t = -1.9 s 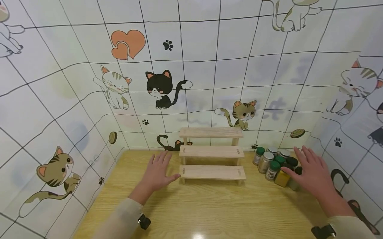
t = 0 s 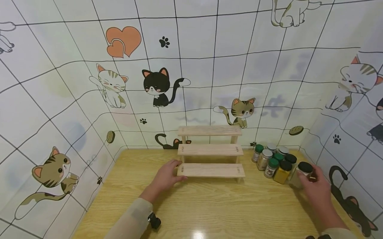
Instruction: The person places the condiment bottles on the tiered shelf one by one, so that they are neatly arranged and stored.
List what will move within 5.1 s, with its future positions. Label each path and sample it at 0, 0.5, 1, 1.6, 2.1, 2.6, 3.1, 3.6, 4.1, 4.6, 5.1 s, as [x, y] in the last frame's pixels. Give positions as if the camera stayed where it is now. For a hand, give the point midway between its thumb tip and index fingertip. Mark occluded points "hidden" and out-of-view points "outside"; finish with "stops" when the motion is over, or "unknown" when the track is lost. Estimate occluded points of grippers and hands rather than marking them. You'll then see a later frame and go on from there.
black-capped jar of grey-green powder: [300, 175] [308, 157] [281, 146] [251, 133] [233, 127] [216, 124] [201, 122] [192, 121] stops
right hand: [305, 169] [311, 150] [285, 138] [254, 127] [235, 121] [218, 119] [202, 117] [192, 116] [190, 117] [191, 118] [209, 127]

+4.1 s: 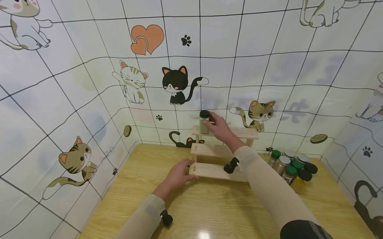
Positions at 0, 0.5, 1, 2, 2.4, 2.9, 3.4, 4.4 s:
right hand: [205, 117] [207, 118] [225, 129] [273, 158] [296, 163] [309, 169] [307, 175] [303, 178]

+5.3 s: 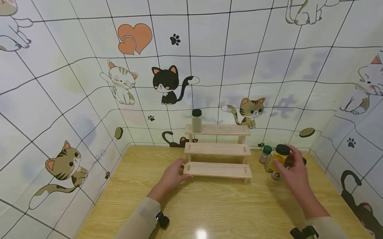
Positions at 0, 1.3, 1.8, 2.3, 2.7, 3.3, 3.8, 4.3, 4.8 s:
black-capped jar of yellow powder: [279, 157] [236, 124] [225, 120] [220, 121] [217, 121] stops
right hand: [282, 152] [239, 119] [227, 114] [222, 116] [221, 116] [220, 117] [233, 122] [256, 134] [278, 148]

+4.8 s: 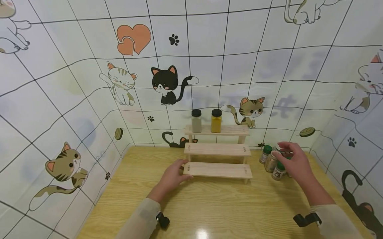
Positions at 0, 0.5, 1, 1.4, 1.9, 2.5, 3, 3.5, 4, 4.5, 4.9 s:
green-capped labelled spice bottle: [278, 171] [278, 171] [278, 171] [280, 169] [280, 169] [276, 158] [266, 142] [254, 127] [243, 120] [237, 121] [237, 121]
right hand: [278, 148] [284, 162] [287, 166] [286, 166] [284, 166] [280, 154] [269, 137] [257, 121] [246, 115] [240, 116] [240, 116]

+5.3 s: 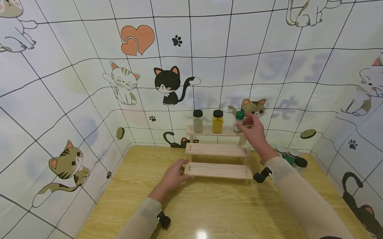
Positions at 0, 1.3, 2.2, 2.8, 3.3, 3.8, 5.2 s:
black-capped jar of white powder: [300, 166] [300, 166] [297, 168] [301, 167] [305, 159] [289, 150] [222, 140]
right hand: [243, 119] [301, 149] [302, 163] [304, 162] [307, 153] [290, 145] [222, 134]

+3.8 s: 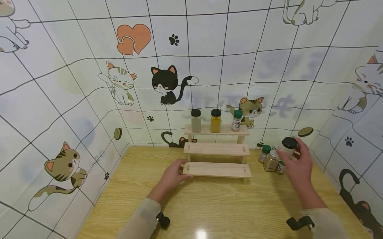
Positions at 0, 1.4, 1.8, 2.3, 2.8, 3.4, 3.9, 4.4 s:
black-capped jar of white powder: [287, 149] [220, 139] [211, 139] [200, 139] [195, 140] stops
right hand: [288, 143] [220, 134] [210, 133] [199, 134] [195, 135] [196, 136] [208, 140] [234, 146]

